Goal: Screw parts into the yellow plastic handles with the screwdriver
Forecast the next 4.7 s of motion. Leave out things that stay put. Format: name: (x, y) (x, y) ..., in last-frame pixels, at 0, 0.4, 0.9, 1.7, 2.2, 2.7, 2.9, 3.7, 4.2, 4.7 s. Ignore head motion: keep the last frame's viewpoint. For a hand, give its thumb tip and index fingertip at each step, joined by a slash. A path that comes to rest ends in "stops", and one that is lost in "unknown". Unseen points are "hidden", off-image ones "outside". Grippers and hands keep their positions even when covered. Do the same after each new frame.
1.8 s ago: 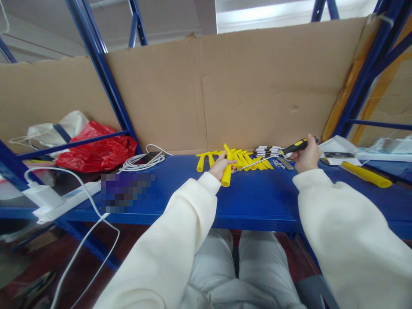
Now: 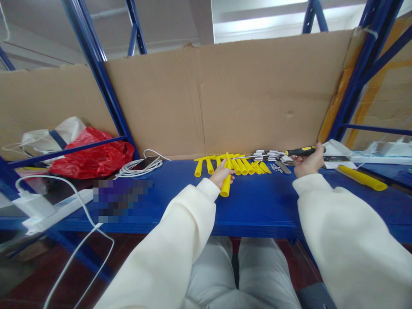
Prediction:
black and yellow screwdriver: (286, 154) (286, 154) (286, 154) (285, 154) (286, 154) (288, 155) (288, 155) (282, 147) (280, 146) (278, 147)
right hand: (314, 137)/(312, 148) (314, 138)/(313, 148) (313, 142)/(313, 150) (313, 148)/(312, 150) (314, 148)/(313, 151) (315, 150)/(314, 154) (314, 151)/(314, 154) (318, 139)/(306, 144) (314, 141)/(311, 148) (309, 137)/(308, 145)

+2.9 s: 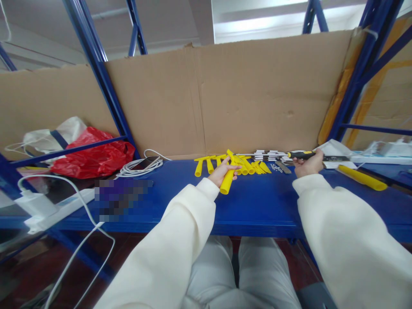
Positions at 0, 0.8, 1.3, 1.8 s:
black and yellow screwdriver: (288, 154) (282, 147) (280, 146) (278, 147)
right hand: (314, 150)/(314, 154) (318, 139)/(306, 144) (314, 141)/(311, 148) (309, 137)/(308, 145)

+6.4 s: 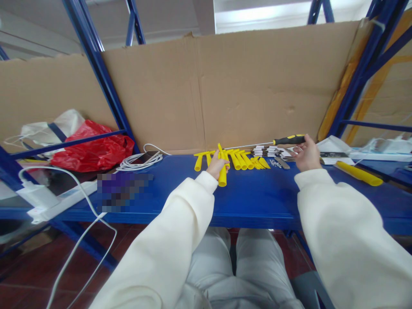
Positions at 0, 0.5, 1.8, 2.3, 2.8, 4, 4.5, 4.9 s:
right hand: (303, 136)/(306, 141) (307, 131)/(308, 144) (305, 128)/(305, 141) unknown

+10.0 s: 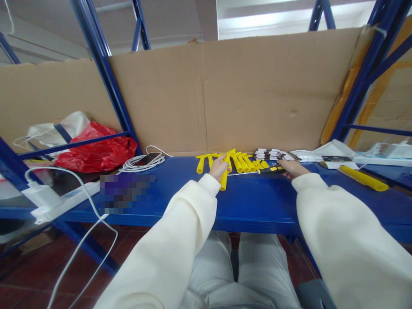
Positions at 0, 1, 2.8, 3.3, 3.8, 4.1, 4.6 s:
black and white card sleeve: hidden hidden hidden hidden (292, 150) (269, 138) (236, 155)

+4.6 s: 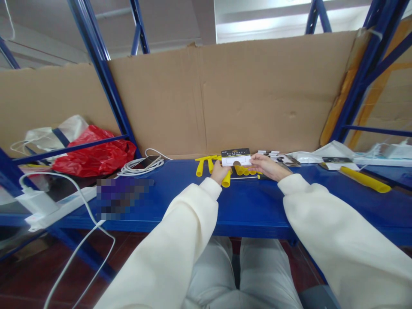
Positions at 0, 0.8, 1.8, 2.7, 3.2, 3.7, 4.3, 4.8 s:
yellow plastic T-shaped handle: (226, 173) (208, 162) (232, 166) (246, 178) (256, 178) (257, 180) (245, 181) (242, 179)
black and white card sleeve: (236, 157) (239, 159) (236, 162) (240, 154) (241, 156) (244, 158) (245, 157) (247, 156)
left hand: (231, 168)/(227, 160) (210, 156)/(208, 152) (231, 157)/(222, 153) (234, 156)/(234, 156) (234, 163)/(229, 154) (235, 161)/(230, 154) (253, 174)/(241, 163) (251, 178)/(242, 157)
right hand: (246, 163)/(252, 159) (247, 162)/(253, 162) (242, 162)/(247, 161) (245, 156)/(252, 156) (248, 157)/(254, 156) (246, 157)/(255, 155) (248, 156)/(261, 157) (250, 155)/(260, 156)

